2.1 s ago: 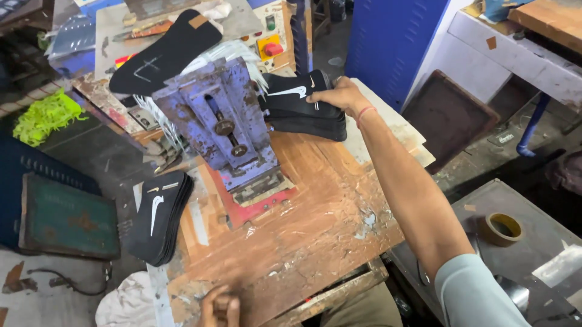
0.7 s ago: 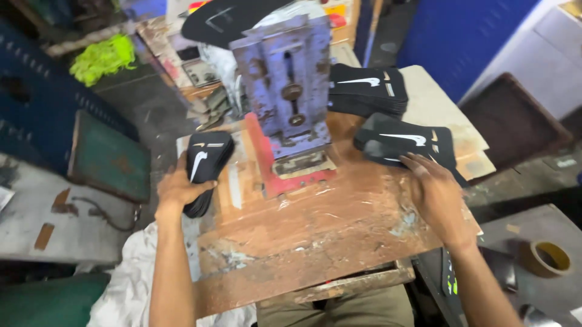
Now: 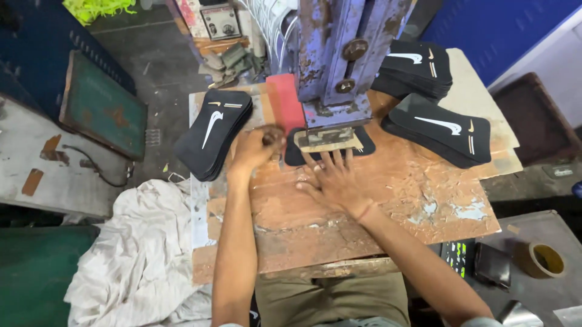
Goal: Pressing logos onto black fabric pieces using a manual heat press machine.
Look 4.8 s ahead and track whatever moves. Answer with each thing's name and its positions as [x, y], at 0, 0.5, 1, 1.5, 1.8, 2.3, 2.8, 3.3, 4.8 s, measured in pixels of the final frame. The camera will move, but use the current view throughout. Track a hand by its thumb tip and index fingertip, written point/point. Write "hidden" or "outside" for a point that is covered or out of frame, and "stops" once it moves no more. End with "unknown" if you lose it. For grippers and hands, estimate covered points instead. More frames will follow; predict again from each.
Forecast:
black fabric piece with white logo: [329, 145] [328, 147] [322, 146] [322, 146] [322, 146] [322, 146] [322, 146] [322, 146] [221, 100]
black fabric piece with white logo: [439, 127] [439, 127] [439, 127] [439, 127] [439, 127] [374, 152] [359, 198] [339, 203] [320, 152]
left hand: [282, 138]/[279, 132] [290, 156]/[281, 135] [242, 109]/[218, 92] [241, 122]/[212, 107] [239, 124]/[214, 109] [245, 124]/[228, 108] [268, 118]/[263, 101] [277, 148]/[274, 138] [180, 120]/[177, 112]
right hand: [300, 190]/[305, 153] [301, 193]/[302, 162] [331, 210]/[328, 189] [344, 207]/[339, 195] [349, 211]/[347, 194] [396, 184]/[396, 174] [342, 221]/[344, 207] [331, 223]/[335, 209] [307, 243]/[307, 206]

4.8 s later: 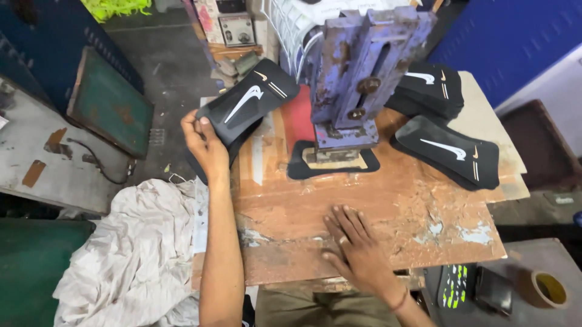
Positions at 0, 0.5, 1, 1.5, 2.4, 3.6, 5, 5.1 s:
black fabric piece with white logo: [247, 102] [243, 98] [239, 117] [236, 118] [229, 133] hidden hidden hidden
black fabric piece with white logo: [333, 160] [333, 160] [333, 160] [333, 160] [333, 160] [231, 108] hidden hidden
black fabric piece with white logo: [446, 149] [446, 149] [450, 144] [360, 208] [357, 213] [340, 160] stops
black fabric piece with white logo: hidden hidden hidden [453, 147] [453, 147] [453, 147] [462, 140] [480, 148]
left hand: [204, 118]/[201, 111] [204, 117]/[192, 104] [209, 132]/[202, 114] [251, 138]/[219, 117] [297, 161]/[296, 143] [198, 123]/[199, 110] unknown
right hand: [324, 250]/[327, 213] [331, 251]/[335, 220] [453, 166]/[465, 147] [353, 231]/[359, 215] [347, 238]/[353, 219] [317, 231]/[319, 197] [447, 167]/[479, 137] [471, 175]/[481, 149]

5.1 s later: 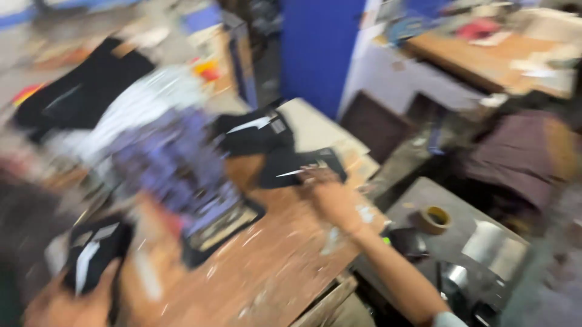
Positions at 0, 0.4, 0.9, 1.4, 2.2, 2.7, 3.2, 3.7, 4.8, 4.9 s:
black fabric piece with white logo: hidden [75, 273] [50, 320] [50, 320] hidden hidden hidden hidden hidden hidden
black fabric piece with white logo: [223, 232] [223, 232] [223, 232] [208, 246] [74, 267] [73, 261] [39, 274] [40, 307] [45, 318] [45, 318]
black fabric piece with white logo: [300, 170] [261, 271] [244, 288] [245, 290] [204, 257] [209, 254] stops
black fabric piece with white logo: hidden [277, 188] [277, 188] [277, 188] [277, 188] [277, 188] [277, 188] [270, 210] [250, 285] [251, 285]
right hand: [307, 193]/[300, 171] [262, 300]/[258, 276] [244, 319]/[241, 295] outside/[237, 300] outside/[183, 289] outside/[221, 320] outside/[237, 304] [292, 229]/[285, 217] [251, 309]/[253, 293] [252, 310]/[253, 293]

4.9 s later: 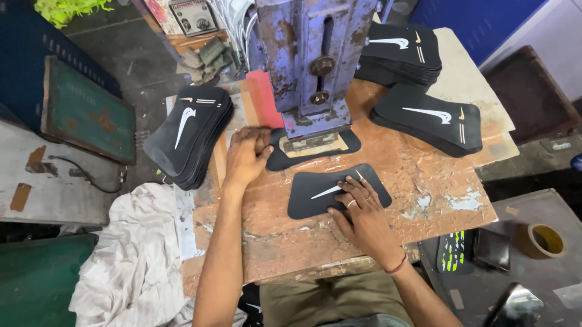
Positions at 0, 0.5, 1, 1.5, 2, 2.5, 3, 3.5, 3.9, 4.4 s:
black fabric piece with white logo: [314, 148] [310, 137] [214, 106] [206, 96] [197, 97] [193, 123] [187, 124] stops
black fabric piece with white logo: [338, 191] [335, 191] [311, 145] [314, 144] [314, 144] [314, 144] [314, 144] [314, 144] [316, 143] [274, 115]
black fabric piece with white logo: [428, 114] [428, 114] [428, 114] [428, 114] [428, 114] [418, 117] [342, 196] [341, 194] [342, 194] [332, 184]
left hand: [270, 149]/[267, 131] [268, 133]/[265, 125] [174, 120]/[173, 113] [159, 120]/[154, 114] [153, 124]/[142, 114] [160, 147]/[145, 125] [235, 121]/[217, 99] [273, 143]/[269, 136] [274, 142]/[271, 129] [243, 124]/[245, 116]
right hand: [331, 211]/[339, 199] [312, 235]/[316, 205] [287, 196]/[288, 160] [306, 233]/[303, 195] [316, 234]/[313, 203] [420, 142]/[434, 117] [330, 216]/[338, 199] [330, 214]/[337, 199] [330, 215]/[337, 198] [307, 240]/[308, 198]

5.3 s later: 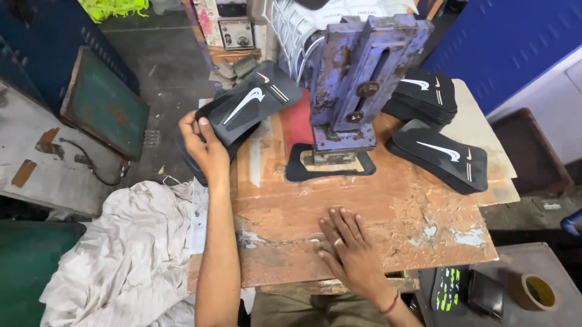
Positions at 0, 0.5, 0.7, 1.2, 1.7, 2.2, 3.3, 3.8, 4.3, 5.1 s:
black fabric piece with white logo: [247, 104] [239, 103] [230, 103] [220, 123] [223, 127] [223, 127] hidden hidden hidden hidden
black fabric piece with white logo: [330, 163] [330, 163] [330, 163] [330, 163] [330, 163] [330, 163] [253, 105] [245, 104] [237, 100] [229, 117]
black fabric piece with white logo: [439, 152] [439, 152] [439, 152] [376, 215] [356, 217] [356, 218] [337, 164] stops
black fabric piece with white logo: hidden hidden hidden [446, 155] [446, 155] [446, 155] [446, 155] [446, 155] [446, 155] [360, 214]
left hand: [202, 119]/[199, 112] [195, 121]/[191, 113] [194, 128]/[182, 109] [197, 138]/[185, 116] [247, 127]/[237, 107] [294, 162]/[293, 152] [209, 120]/[207, 113] [204, 121]/[201, 115] [198, 121]/[189, 110] [206, 133]/[195, 110]
right hand: [320, 251]/[322, 218] [324, 250]/[326, 222] [371, 224]/[380, 196] [378, 235]/[382, 212] [346, 236]/[353, 220] [345, 236]/[353, 220] [302, 212]/[309, 177] [327, 256]/[330, 223] [329, 255]/[332, 227] [357, 240]/[362, 219]

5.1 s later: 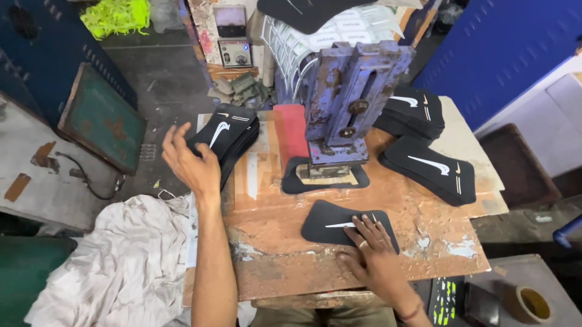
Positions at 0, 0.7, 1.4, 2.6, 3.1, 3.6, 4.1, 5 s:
black fabric piece with white logo: [221, 133] [214, 143] [214, 143] hidden hidden hidden hidden hidden
black fabric piece with white logo: [325, 175] [325, 175] [325, 176] [240, 121] [231, 119] [209, 128] [218, 138] [213, 144]
black fabric piece with white logo: [349, 226] [342, 229] [340, 233] [324, 181] stops
black fabric piece with white logo: [429, 164] [429, 164] [429, 164] [429, 164] [429, 164] [394, 186] [340, 229] [342, 230]
left hand: [198, 148]/[187, 126] [262, 150]/[259, 135] [286, 169]/[283, 161] [199, 137]/[194, 130] [194, 137]/[183, 121] [180, 153]/[168, 132] [193, 151]/[178, 131] [292, 173]/[289, 164]
right hand: [347, 252]/[351, 231] [335, 251]/[340, 232] [306, 288]/[316, 246] [317, 265]/[320, 233] [333, 262]/[337, 235] [398, 222]/[400, 203] [335, 252]/[341, 232] [336, 252]/[342, 234]

